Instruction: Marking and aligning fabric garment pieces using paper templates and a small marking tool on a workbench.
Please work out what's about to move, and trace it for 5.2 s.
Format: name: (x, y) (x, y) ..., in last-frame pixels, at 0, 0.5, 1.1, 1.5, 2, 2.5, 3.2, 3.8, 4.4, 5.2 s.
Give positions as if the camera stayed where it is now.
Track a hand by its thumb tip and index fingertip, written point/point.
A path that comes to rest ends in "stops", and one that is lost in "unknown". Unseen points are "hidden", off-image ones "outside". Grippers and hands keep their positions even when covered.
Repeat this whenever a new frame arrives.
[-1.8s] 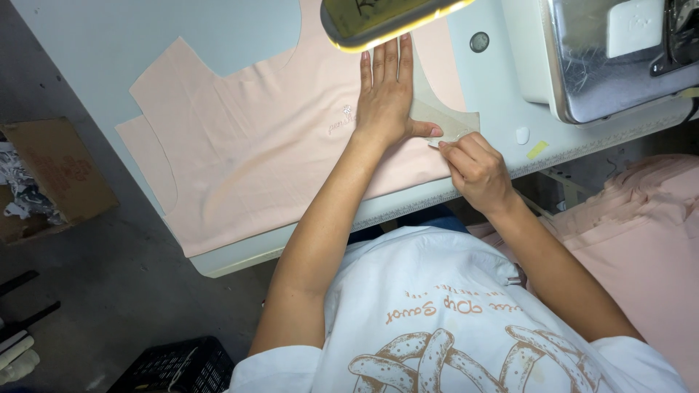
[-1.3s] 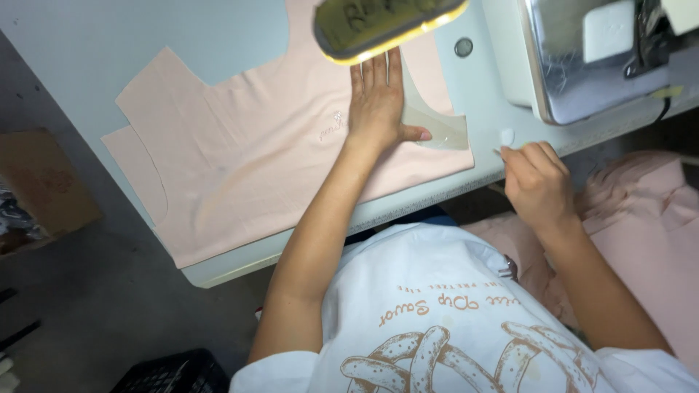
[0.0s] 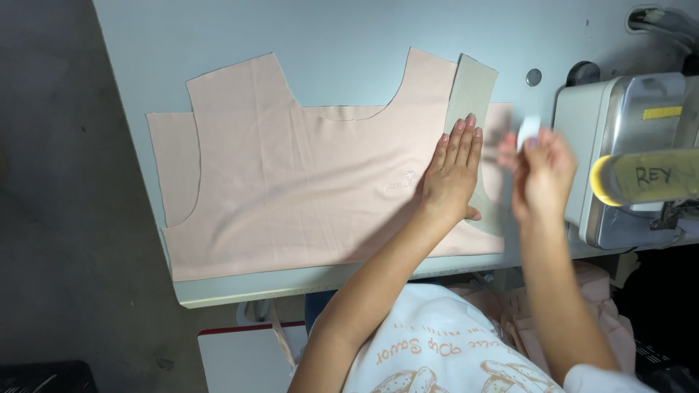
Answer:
curved paper template: (470, 122) (470, 122) (470, 122) (470, 122) (470, 122) (470, 122) (470, 122) (457, 170) (218, 207) (201, 189)
small white tailor's chalk: (529, 130) (493, 195) (460, 217) (464, 92) (454, 108) (452, 111) (529, 95) hidden hidden hidden
left hand: (477, 219)/(479, 130) (449, 164)/(475, 112) (454, 165)/(481, 113) (457, 150)/(476, 125) (460, 156)/(474, 130) (455, 165)/(468, 137) (474, 154)/(482, 126) (234, 259)/(209, 231) (142, 299)/(106, 272) (224, 295)/(185, 266)
right hand: (525, 139)/(528, 134) (497, 198)/(498, 197) (469, 231)/(464, 219) (472, 94)/(463, 88) (466, 106)/(454, 99) (469, 110)/(453, 104) (529, 112)/(533, 92) (451, 191)/(480, 178) (281, 205)/(279, 205) (256, 199)/(257, 197)

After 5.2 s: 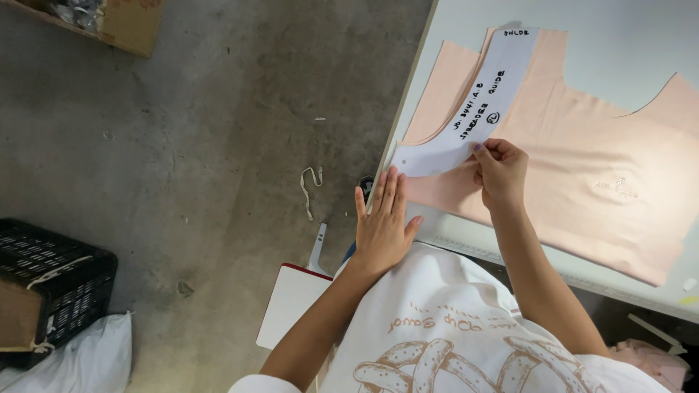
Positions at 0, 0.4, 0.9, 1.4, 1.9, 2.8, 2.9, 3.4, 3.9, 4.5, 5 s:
small white tailor's chalk: hidden hidden hidden hidden (518, 81) (533, 32) (548, 11) (508, 106) (472, 156) hidden hidden
left hand: (422, 217)/(403, 178) (419, 220)/(401, 179) (416, 216)/(404, 181) (439, 157)/(496, 92) (458, 116)/(508, 79) (472, 121)/(503, 85) (471, 119)/(502, 83) (454, 127)/(509, 88) (457, 122)/(509, 88) (449, 135)/(486, 103) (423, 161)/(463, 127)
right hand: (478, 148)/(476, 147) (477, 149)/(494, 133) (475, 146)/(498, 117) (499, 132)/(523, 111) (523, 89)/(528, 83) (541, 36)/(541, 47) (551, 11)/(552, 11) (512, 109)/(513, 110) (474, 160)/(474, 163) (487, 157)/(478, 157) (466, 164)/(459, 162)

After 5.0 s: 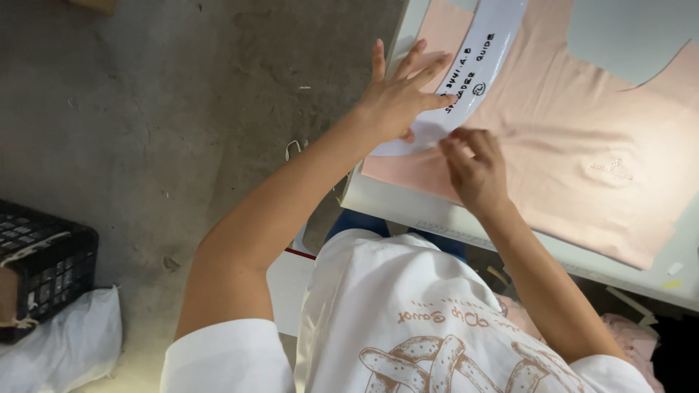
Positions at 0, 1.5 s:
left hand: (405, 139)/(451, 100) (445, 133)/(462, 90)
right hand: (451, 144)/(444, 141) (553, 210)/(582, 189)

